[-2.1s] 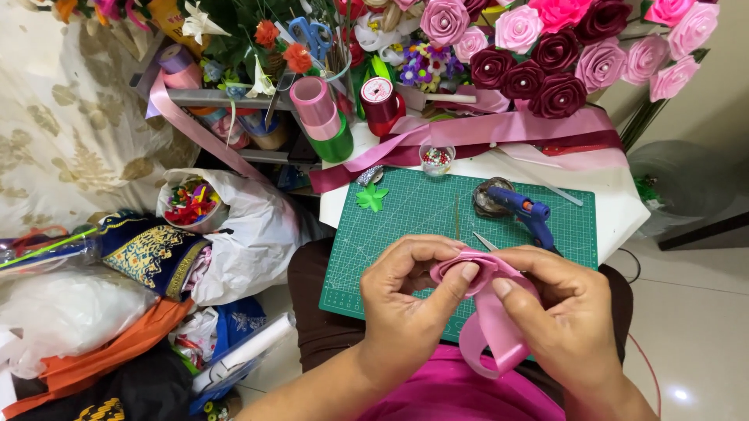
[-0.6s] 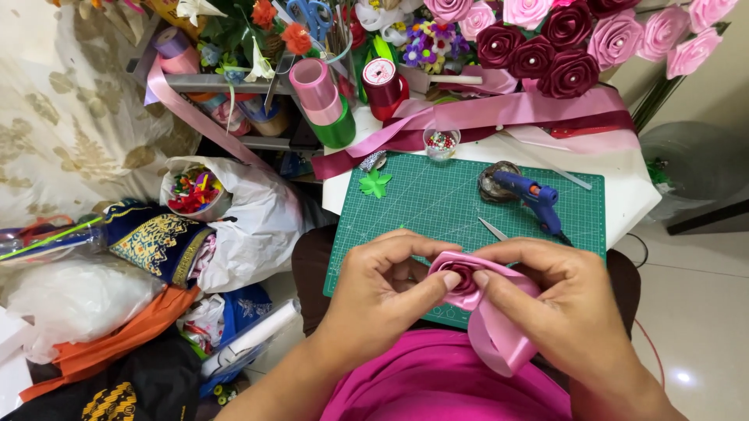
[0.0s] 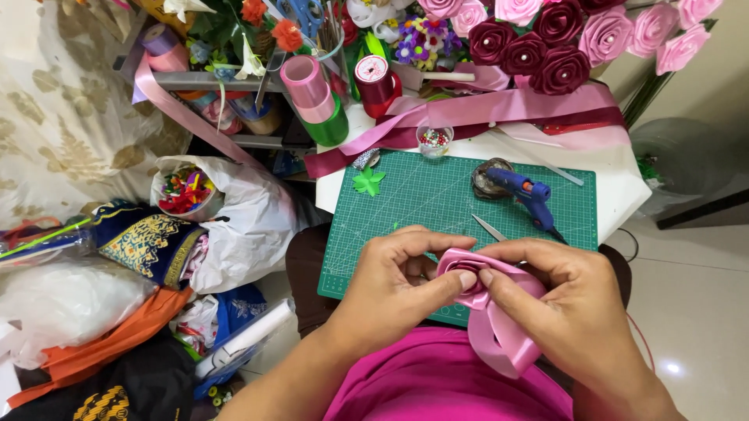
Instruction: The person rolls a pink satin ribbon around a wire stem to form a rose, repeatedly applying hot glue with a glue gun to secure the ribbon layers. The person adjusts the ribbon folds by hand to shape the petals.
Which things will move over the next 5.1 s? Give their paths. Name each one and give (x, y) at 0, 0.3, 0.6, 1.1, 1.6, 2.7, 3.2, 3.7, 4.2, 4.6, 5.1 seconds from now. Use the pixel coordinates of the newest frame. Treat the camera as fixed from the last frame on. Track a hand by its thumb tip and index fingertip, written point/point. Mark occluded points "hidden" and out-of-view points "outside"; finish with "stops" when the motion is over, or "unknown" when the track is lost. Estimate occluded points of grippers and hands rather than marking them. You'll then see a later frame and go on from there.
pink satin ribbon rose on wire stem: (467, 278) (476, 279) (472, 269) (440, 237) (382, 205) (402, 192) (405, 192) (397, 187) (386, 164) (397, 167) (438, 212)
blue hot glue gun: (524, 192) (524, 192) (524, 192) (524, 192) (525, 191) (501, 232) (505, 230) (539, 222) (528, 179) (535, 184) (535, 184)
left hand: (473, 277)/(477, 246) (486, 276)/(485, 261) (479, 264)/(480, 250) (444, 226)/(448, 221) (381, 195)/(388, 192) (400, 186)/(407, 187) (403, 187)/(410, 188) (395, 181)/(401, 180) (382, 157)/(390, 153) (394, 160)/(405, 156) (444, 208)/(444, 194)
right hand: (487, 274)/(479, 258) (494, 276)/(489, 257) (489, 272)/(487, 234) (503, 268)/(504, 221) (522, 218)/(537, 190) (493, 260)/(501, 242) (496, 257)/(499, 242) (529, 247)/(538, 235) (525, 194)/(532, 181) (562, 176)/(593, 119) (458, 214)/(454, 211)

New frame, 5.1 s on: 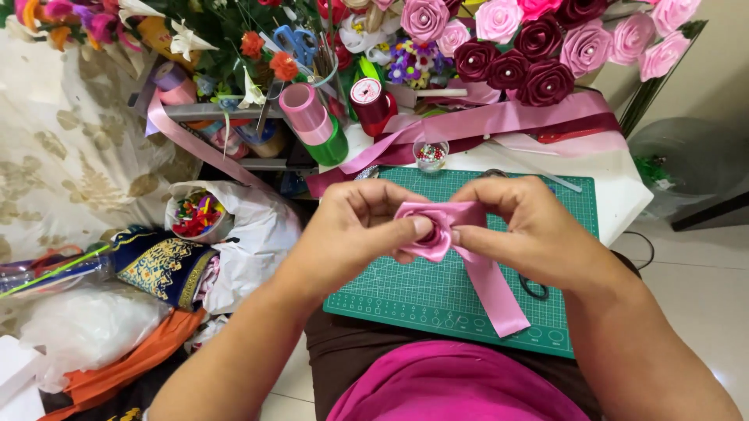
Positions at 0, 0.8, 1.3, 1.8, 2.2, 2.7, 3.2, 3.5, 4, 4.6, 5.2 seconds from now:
pink satin ribbon rose on wire stem: (426, 230) (460, 270) (468, 271) (467, 275) (470, 275) (466, 275) (460, 272) (461, 274) (445, 253) (447, 254) (452, 254)
left hand: (430, 227)/(431, 213) (449, 276)/(442, 233) (459, 286)/(438, 230) (461, 283)/(440, 231) (466, 278)/(442, 231) (468, 285)/(452, 232) (460, 262)/(468, 260) (470, 274)/(471, 253) (444, 242)/(443, 249) (443, 245)/(443, 241) (453, 255)/(422, 204)
right hand: (446, 232)/(443, 229) (471, 267)/(466, 262) (479, 272)/(473, 259) (467, 279)/(468, 265) (472, 273)/(472, 265) (467, 279)/(469, 268) (465, 278)/(463, 262) (465, 279)/(466, 264) (469, 266)/(491, 223) (482, 264)/(460, 240) (469, 261)/(465, 250)

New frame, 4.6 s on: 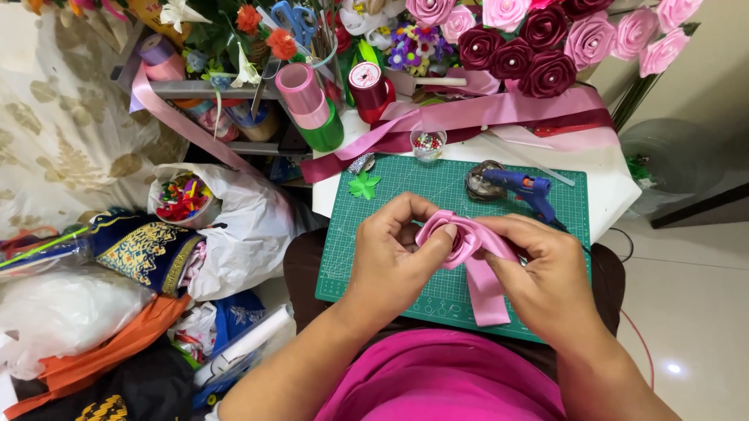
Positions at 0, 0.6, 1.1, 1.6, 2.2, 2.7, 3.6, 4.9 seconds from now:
pink satin ribbon rose on wire stem: (451, 239) (456, 238) (454, 245) (441, 248) (365, 196) (375, 170) (402, 176) (403, 175)
blue hot glue gun: (522, 187) (522, 187) (522, 187) (522, 187) (522, 187) (524, 183) (533, 207) (517, 208)
left hand: (448, 229)/(447, 225) (458, 239)/(427, 188) (458, 250)/(450, 212) (443, 236)/(447, 231) (367, 183)/(373, 186) (381, 157)/(386, 165) (410, 162)/(414, 175) (413, 162)/(415, 173)
right hand: (485, 249)/(464, 224) (472, 246)/(468, 235) (469, 247)/(462, 237) (464, 255)/(455, 230) (506, 264)/(514, 226) (510, 206)/(526, 192) (511, 239)/(499, 246) (506, 236)/(496, 248)

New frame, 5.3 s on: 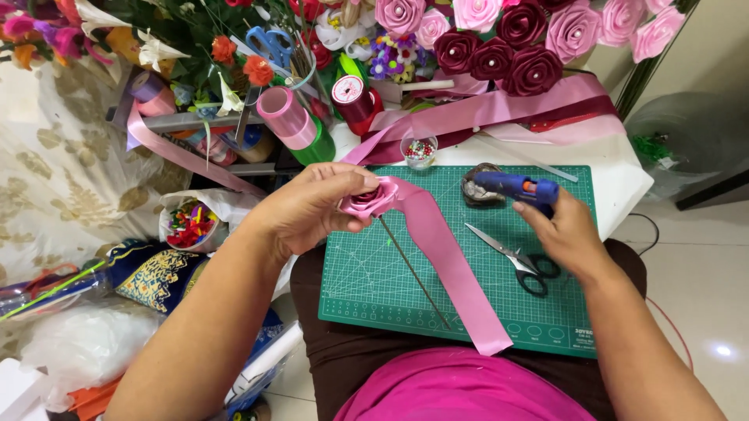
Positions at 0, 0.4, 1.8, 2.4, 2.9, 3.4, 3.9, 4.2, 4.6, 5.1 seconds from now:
pink satin ribbon rose on wire stem: (369, 198) (374, 201) (449, 273) (458, 318) (463, 331) (459, 313) (452, 292) (420, 263) (435, 286) (428, 284)
blue hot glue gun: (522, 191) (494, 208) stops
left hand: (375, 185)/(384, 191) (381, 185)/(392, 192) (453, 267)/(447, 243) (459, 314)/(455, 300) (459, 323)/(458, 320) (460, 305)/(452, 282) (445, 283)/(448, 267) (422, 248)/(428, 244) (435, 264)/(434, 267) (423, 283)/(417, 277)
right hand: (520, 212)/(529, 205) (514, 208)/(551, 160) (455, 270)/(453, 269) (462, 317)/(462, 305) (475, 326)/(462, 321) (473, 304)/(462, 301) (464, 283)/(450, 279) (454, 291)/(470, 204) (465, 245)/(464, 223) (453, 266)/(442, 253)

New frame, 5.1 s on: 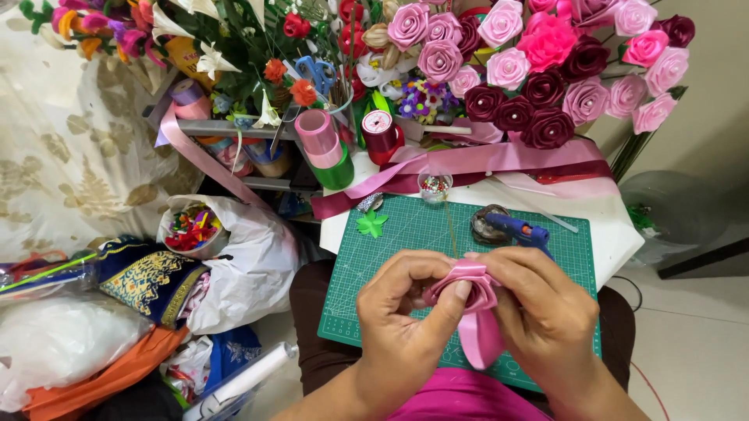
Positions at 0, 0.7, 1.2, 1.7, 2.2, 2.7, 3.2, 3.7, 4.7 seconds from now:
pink satin ribbon rose on wire stem: (465, 288) (468, 296) (467, 294) (464, 304) (459, 300) (440, 247) (405, 215) (392, 208) (407, 220)
blue hot glue gun: (522, 232) (522, 232) (522, 232) (522, 232) (522, 232) (522, 232) (522, 232) (533, 228) (522, 254)
left hand: (465, 284)/(458, 278) (467, 294)/(453, 293) (471, 294)/(442, 287) (472, 296)/(473, 280) (462, 286)/(468, 267) (451, 225)/(449, 235) (415, 195)/(405, 209) (402, 192)/(403, 205) (415, 203)/(417, 218)
right hand: (487, 276)/(477, 263) (504, 300)/(491, 290) (491, 304)/(487, 297) (488, 307)/(481, 301) (478, 297)/(468, 296) (467, 259)/(458, 233) (606, 234)/(622, 219) (527, 247)/(533, 248) (506, 285)/(512, 314)

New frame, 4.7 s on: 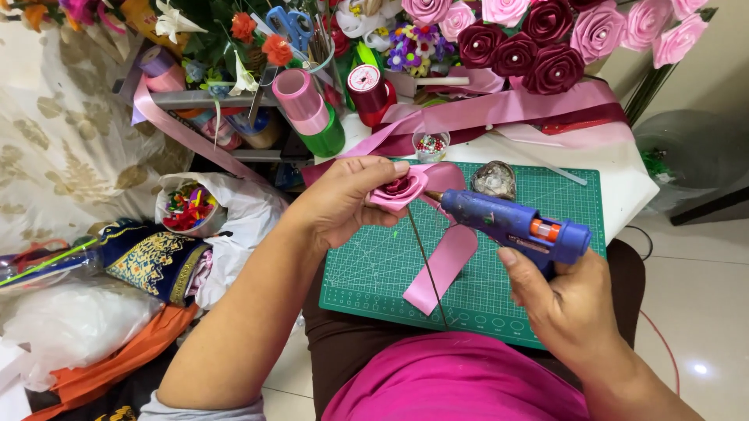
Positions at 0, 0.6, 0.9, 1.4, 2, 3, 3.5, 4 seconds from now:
pink satin ribbon rose on wire stem: (397, 187) (397, 188) (399, 188) (380, 181) (393, 189) (459, 254) (467, 274) (464, 278)
blue hot glue gun: (518, 227) (519, 225) (520, 225) (556, 190) (527, 191) stops
left hand: (405, 168)/(408, 183) (406, 166)/(411, 182) (408, 166)/(413, 182) (388, 159)/(396, 174) (405, 168)/(412, 184) (462, 235)/(456, 236) (461, 264)/(459, 258) (465, 268)/(465, 265)
right hand: (508, 251)/(515, 281) (509, 248)/(509, 262) (510, 248)/(509, 260) (549, 208)/(566, 207) (541, 197)/(573, 154) (494, 264)/(469, 253) (481, 274)/(469, 269) (486, 279)/(468, 273)

